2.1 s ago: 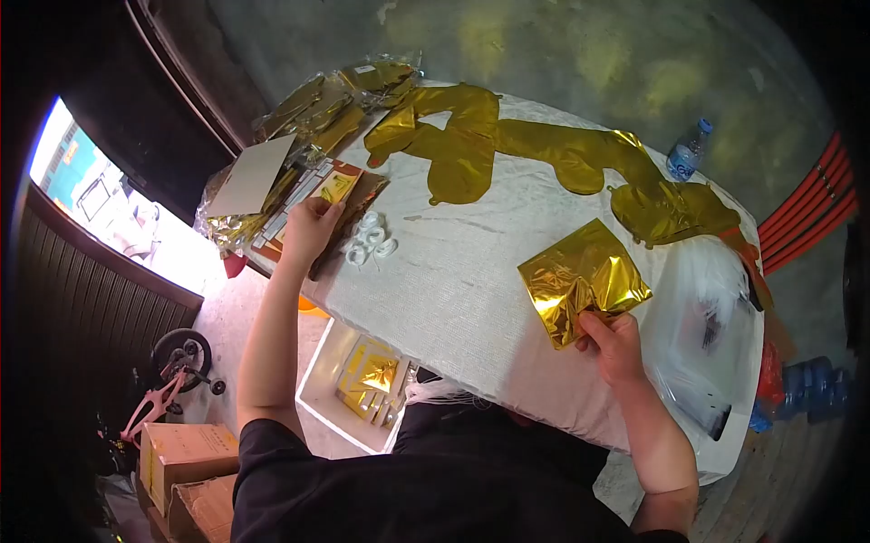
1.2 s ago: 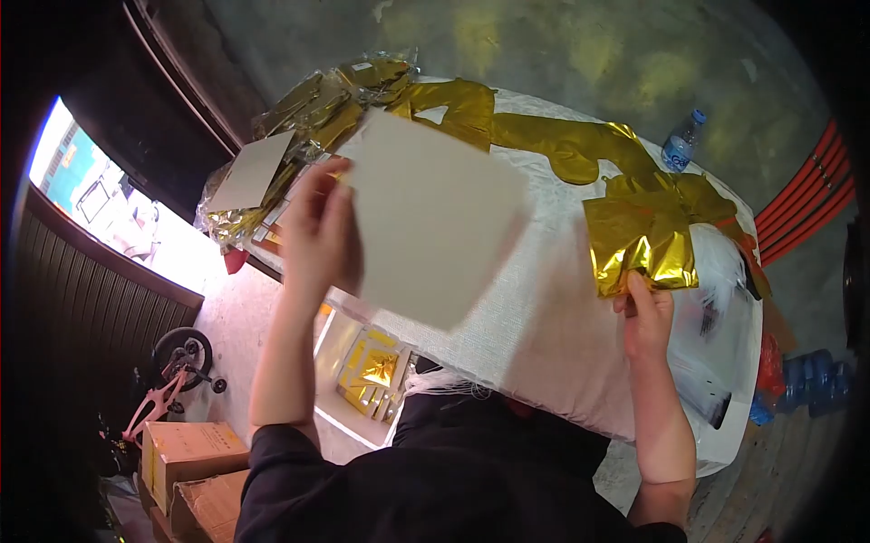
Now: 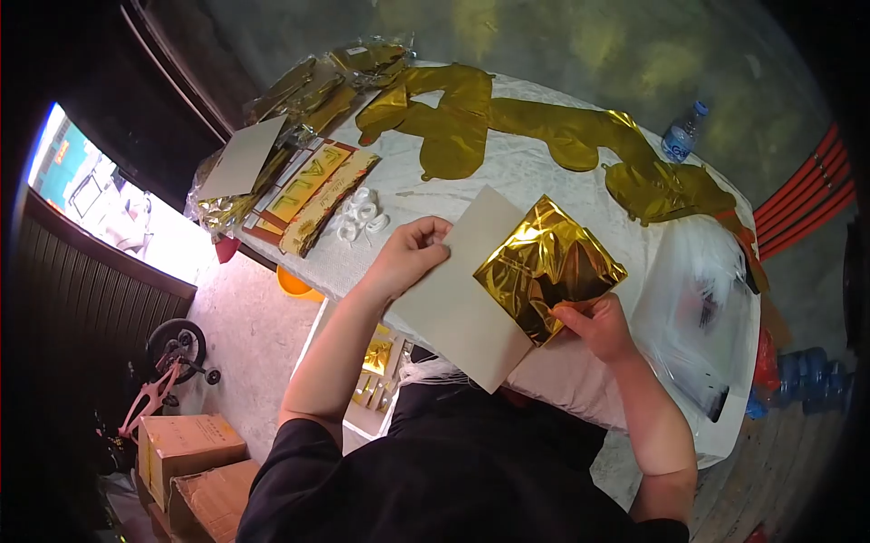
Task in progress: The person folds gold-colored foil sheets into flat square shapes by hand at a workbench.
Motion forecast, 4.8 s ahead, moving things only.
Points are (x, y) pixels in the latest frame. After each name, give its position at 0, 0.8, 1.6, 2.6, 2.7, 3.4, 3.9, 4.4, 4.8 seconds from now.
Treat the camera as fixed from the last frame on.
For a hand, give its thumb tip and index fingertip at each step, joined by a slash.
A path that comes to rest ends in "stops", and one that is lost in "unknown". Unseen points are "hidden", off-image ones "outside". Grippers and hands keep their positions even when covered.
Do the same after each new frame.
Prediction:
folded gold foil square: (548, 266) (545, 268) (547, 268) (572, 253) (566, 256) (597, 240) (599, 242) (540, 288) (545, 287)
grey cardboard backing card: (473, 291) (478, 280) (486, 285) (506, 285) (511, 295) (529, 299) stops
small white ribbon coil: (378, 223) (378, 223) (378, 223) (378, 223) (378, 223) (378, 223) (540, 288) hidden hidden
left hand: (446, 251)/(456, 240) (456, 240)/(458, 234) (386, 224)/(380, 219) (452, 298)/(462, 271) (464, 310)/(473, 283) (508, 273)/(503, 269) (533, 316)/(536, 306) (454, 281)/(463, 270) (527, 322)/(551, 288)
right hand: (557, 310)/(553, 308) (555, 311)/(551, 309) (555, 311)/(554, 310) (588, 286)/(583, 286) (576, 293)/(572, 291) (608, 270)/(603, 270) (607, 275)/(601, 273) (559, 319)/(554, 318) (558, 310)/(554, 308)

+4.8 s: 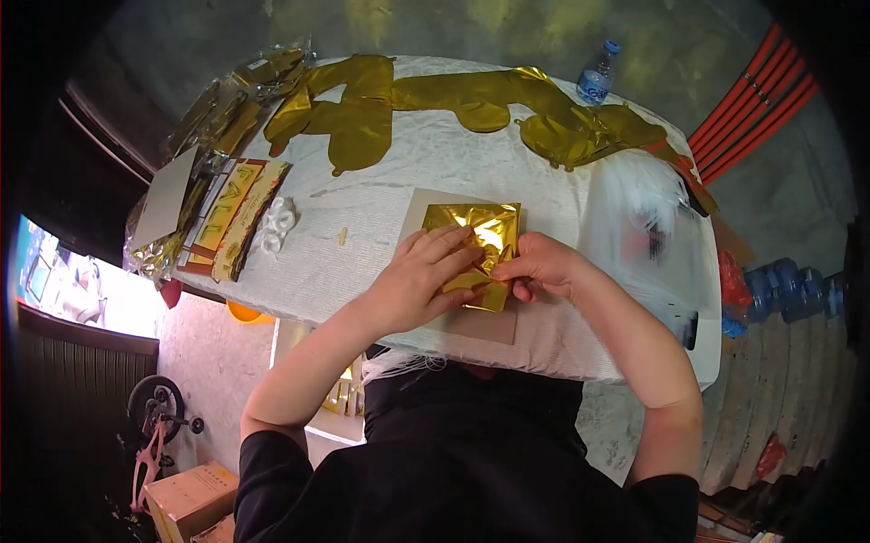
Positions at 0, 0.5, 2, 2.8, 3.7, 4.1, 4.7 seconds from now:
folded gold foil square: (470, 252) (469, 251) (527, 249) (542, 251) (579, 238) stops
grey cardboard backing card: (457, 269) (457, 269) (511, 262) (529, 261) (577, 251) stops
left hand: (462, 293)/(477, 253) (468, 293)/(481, 253) (490, 299)/(502, 250) unknown
right hand: (492, 273)/(489, 272) (511, 255)/(529, 208) (513, 261)/(523, 216) (509, 263)/(526, 216) (515, 253)/(531, 206) stops

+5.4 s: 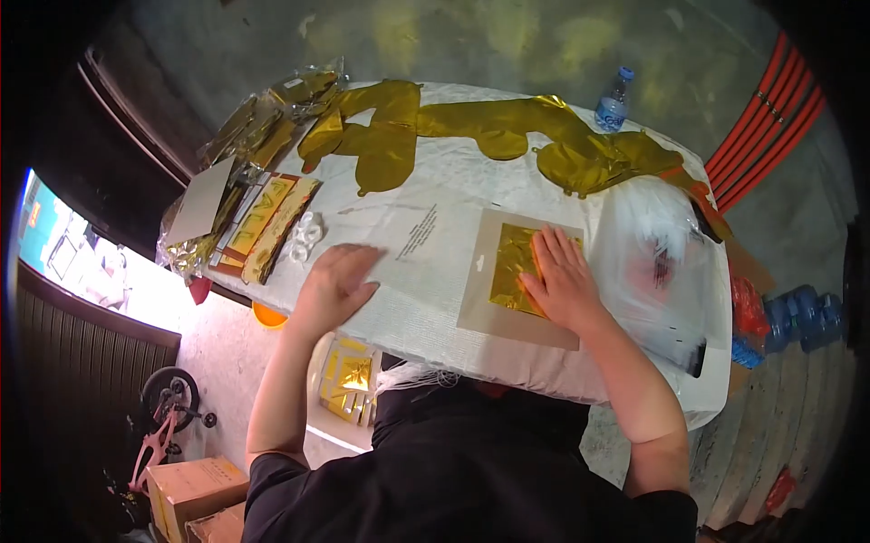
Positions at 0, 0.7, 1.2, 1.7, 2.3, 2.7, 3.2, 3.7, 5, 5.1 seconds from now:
folded gold foil square: (530, 270) (529, 269) (529, 269) (529, 268) (499, 261) stops
grey cardboard backing card: (521, 278) (521, 277) (521, 277) (522, 274) (494, 269) stops
clear plastic bag with printed warning: (415, 238) (402, 235) (388, 238) (386, 238) (373, 242) (373, 245) (381, 249) (384, 247) (405, 251) (407, 250)
left hand: (366, 280)/(371, 265) (433, 290)/(437, 256) (475, 268)/(470, 249) (489, 259)/(479, 267) (431, 246)/(425, 231) (433, 252)/(430, 237) (434, 249)/(432, 238) (441, 243)/(445, 233) (470, 260)/(477, 245) (473, 263)/(477, 250)

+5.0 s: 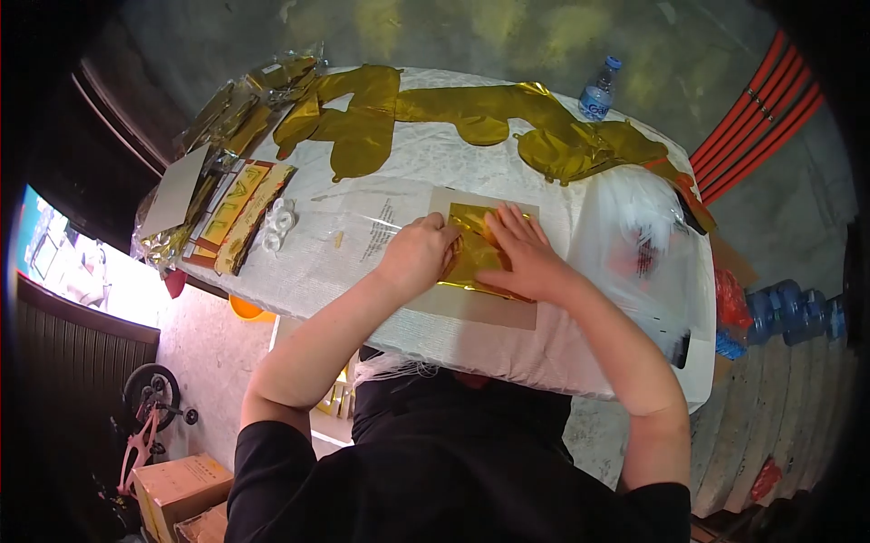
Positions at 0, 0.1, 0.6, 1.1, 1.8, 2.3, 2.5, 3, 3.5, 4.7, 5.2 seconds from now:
folded gold foil square: (480, 250) (480, 250) (483, 250) (486, 250) (486, 250) (485, 248) (482, 248) (449, 241) (444, 244) (425, 234) (423, 229)
grey cardboard backing card: (476, 258) (476, 258) (476, 258) (477, 258) (476, 256) (476, 255) (473, 254) (444, 249) (439, 251) (421, 240) (421, 234)
clear plastic bag with printed warning: (381, 238) (383, 237) (380, 237) (390, 238) (392, 234) (406, 238) (407, 239) (409, 243) (423, 248) (420, 239) (420, 233)
left hand: (448, 247)/(455, 232) (450, 250)/(455, 237) (448, 249)/(451, 233) (452, 248)/(452, 236) (460, 281)/(464, 232) (483, 284)/(474, 227) unknown
right hand: (482, 267)/(492, 208) (497, 288)/(506, 217) unknown

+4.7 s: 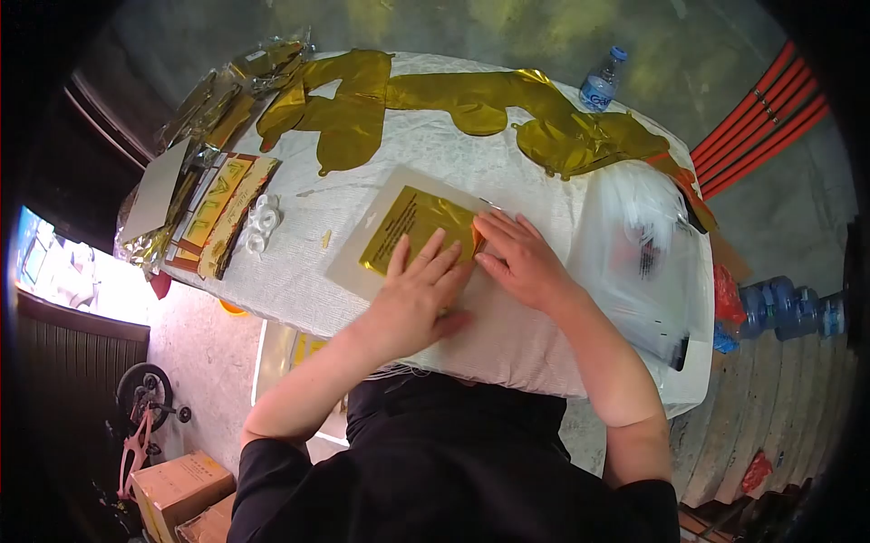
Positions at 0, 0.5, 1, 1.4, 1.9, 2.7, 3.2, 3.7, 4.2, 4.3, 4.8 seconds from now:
folded gold foil square: (420, 235) (418, 230) (411, 225) (392, 230) (402, 234) (375, 240) (380, 243) (384, 244) stops
grey cardboard backing card: (415, 240) (416, 234) (406, 229) (388, 235) (398, 236) (370, 244) (375, 247) stops
clear plastic bag with printed warning: (415, 240) (416, 234) (406, 229) (388, 235) (398, 236) (370, 244) (375, 247) stops
left hand: (465, 318)/(465, 257) (451, 342)/(458, 306) (449, 343)/(459, 306) (448, 348)/(460, 307) (417, 346)/(420, 321) (432, 354)/(438, 314) (427, 364)/(434, 331) (406, 359)/(414, 335) (375, 297)/(364, 252) (375, 297)/(363, 251) (384, 313)/(377, 275)
right hand: (484, 257)/(480, 216) (469, 269)/(473, 257) (470, 260)/(467, 258) (458, 247)/(465, 239) (469, 282)/(485, 277) (445, 268)/(445, 264) (433, 294)/(419, 275) (438, 287)/(411, 269) (438, 293)/(409, 274) (439, 289)/(420, 264) (443, 293)/(437, 271)

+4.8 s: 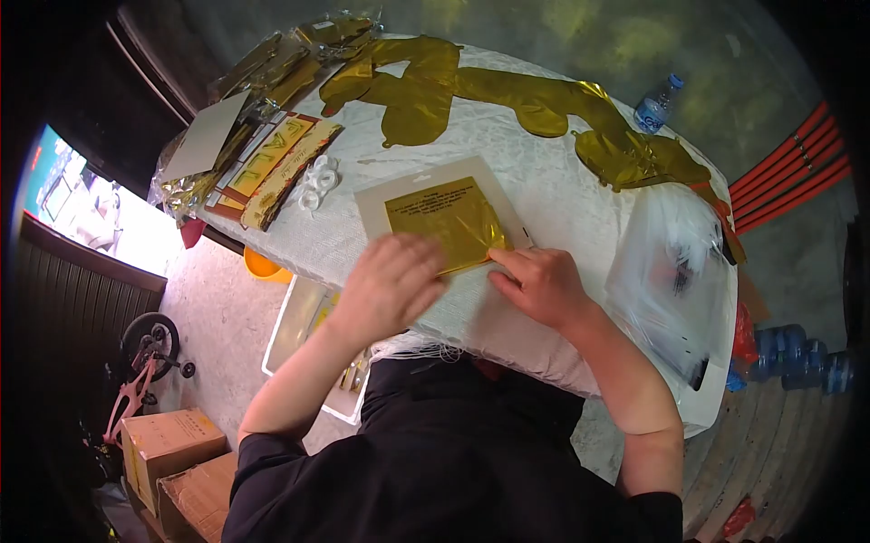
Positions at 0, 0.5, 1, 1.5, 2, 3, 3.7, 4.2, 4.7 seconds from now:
folded gold foil square: (444, 225) (443, 226) (444, 219) (468, 213) (487, 218) (482, 219) (481, 220) (477, 221) (482, 230)
grey cardboard backing card: (440, 227) (437, 226) (440, 219) (465, 213) (483, 218) (478, 218) (476, 219) (471, 219) (475, 227)
clear plastic bag with printed warning: (440, 227) (437, 226) (440, 219) (465, 213) (483, 218) (478, 218) (475, 219) (471, 219) (475, 227)
left hand: (439, 286)/(440, 246) (465, 332)/(474, 304) (465, 327)/(472, 302) (483, 256)/(486, 235) (514, 254)/(514, 249) (509, 251)/(507, 247) (512, 264)/(503, 257) (503, 279)/(503, 260) (451, 264)/(464, 236)
right hand: (496, 277)/(494, 255) (474, 272)/(484, 269) (481, 269)/(483, 269) (684, 251)/(683, 249) (688, 258)/(687, 257) (593, 288)/(600, 289) (554, 270)/(562, 259) (553, 256)/(562, 259) (482, 305)/(481, 292)

